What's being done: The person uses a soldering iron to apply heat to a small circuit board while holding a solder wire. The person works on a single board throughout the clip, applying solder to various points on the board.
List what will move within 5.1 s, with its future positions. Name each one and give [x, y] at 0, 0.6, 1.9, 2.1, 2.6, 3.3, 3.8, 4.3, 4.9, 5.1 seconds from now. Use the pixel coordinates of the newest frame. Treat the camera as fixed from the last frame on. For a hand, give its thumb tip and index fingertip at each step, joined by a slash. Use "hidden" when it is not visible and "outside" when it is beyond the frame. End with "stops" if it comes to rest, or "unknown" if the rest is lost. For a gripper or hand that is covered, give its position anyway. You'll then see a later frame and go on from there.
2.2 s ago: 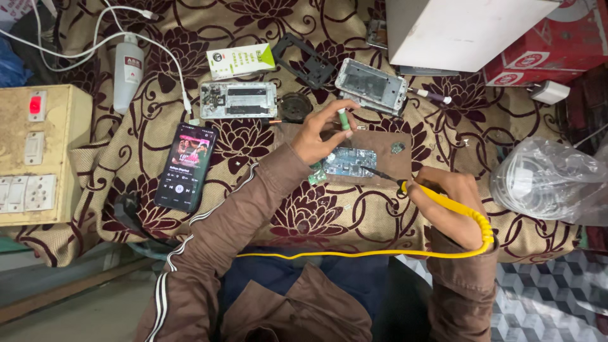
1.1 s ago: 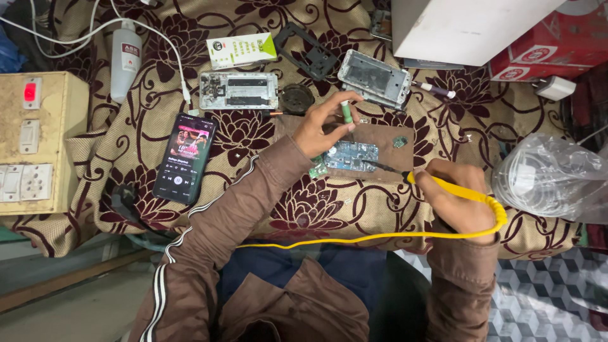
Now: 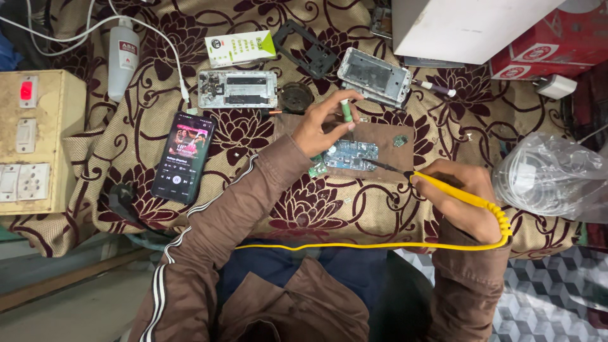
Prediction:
right hand: [422, 186]/[418, 184] [420, 178]/[426, 185] [411, 185]/[419, 192] [412, 206]/[409, 174] [411, 201]/[406, 179] [412, 201]/[408, 190] [414, 192]/[412, 192] [414, 199]/[410, 186] [417, 196]/[417, 175] [415, 180]/[419, 187]

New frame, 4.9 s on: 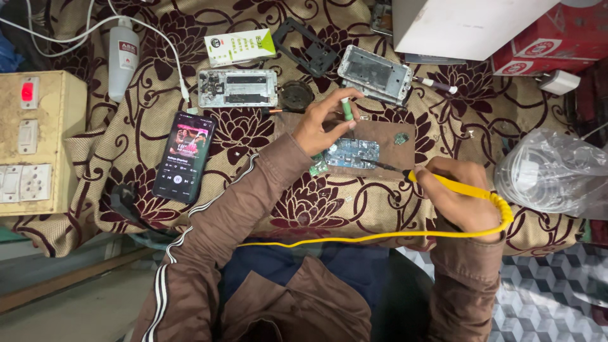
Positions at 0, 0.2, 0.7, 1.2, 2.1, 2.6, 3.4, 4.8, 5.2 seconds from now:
right hand: [419, 194]/[418, 173] [416, 178]/[420, 185] [416, 183]/[418, 182] [415, 174]/[420, 177] [415, 188]/[415, 185] [411, 190]/[412, 190] [414, 207]/[408, 183] [409, 212]/[403, 186] [412, 193]/[408, 190]

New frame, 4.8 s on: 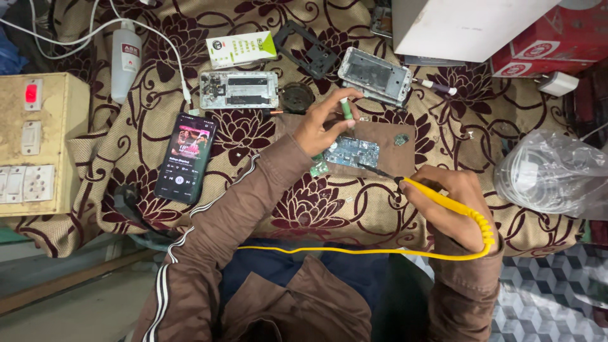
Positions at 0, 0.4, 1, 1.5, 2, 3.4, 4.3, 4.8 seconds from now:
right hand: [410, 213]/[404, 186] [412, 194]/[408, 191] [409, 204]/[398, 189] [413, 211]/[406, 185] [405, 214]/[396, 190] [406, 207]/[399, 186] [402, 212]/[397, 191] [413, 206]/[405, 181]

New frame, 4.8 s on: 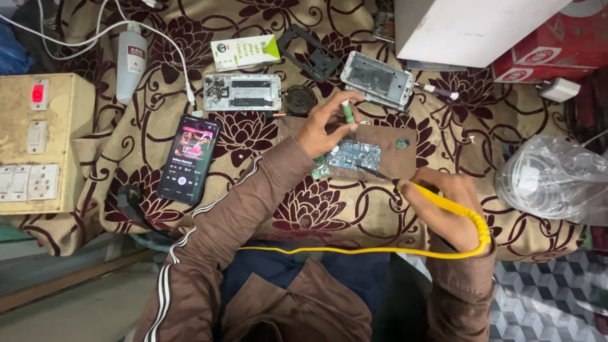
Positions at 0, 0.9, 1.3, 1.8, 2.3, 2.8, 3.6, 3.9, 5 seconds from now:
right hand: [414, 210]/[406, 184] [406, 203]/[400, 184] [403, 203]/[396, 187] [396, 208]/[392, 194] [400, 184]/[408, 191] [397, 191]/[405, 191] [401, 186]/[405, 189] [398, 194]/[397, 183] [404, 193]/[404, 188]

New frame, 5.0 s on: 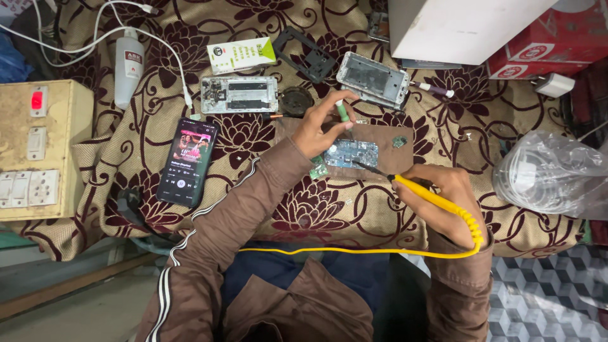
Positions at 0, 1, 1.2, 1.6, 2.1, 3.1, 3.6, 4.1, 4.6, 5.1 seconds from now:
right hand: [402, 191]/[402, 186] [402, 180]/[410, 188] [400, 190]/[401, 186] [399, 198]/[398, 184] [398, 194]/[398, 184] [398, 192]/[396, 181] [401, 181]/[404, 179] [400, 181]/[404, 185] [402, 197]/[395, 175] [406, 179]/[411, 183]

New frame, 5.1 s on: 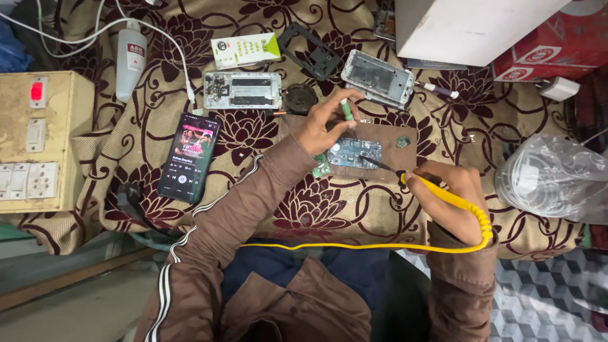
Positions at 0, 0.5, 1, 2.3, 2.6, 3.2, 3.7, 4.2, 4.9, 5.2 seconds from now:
right hand: [409, 179]/[413, 183] [403, 193]/[402, 183] [416, 191]/[409, 181] [406, 200]/[398, 176] [407, 198]/[403, 185] [412, 194]/[403, 179] [421, 202]/[410, 185] [404, 192]/[406, 181] [415, 185]/[420, 171] [412, 187]/[412, 173]

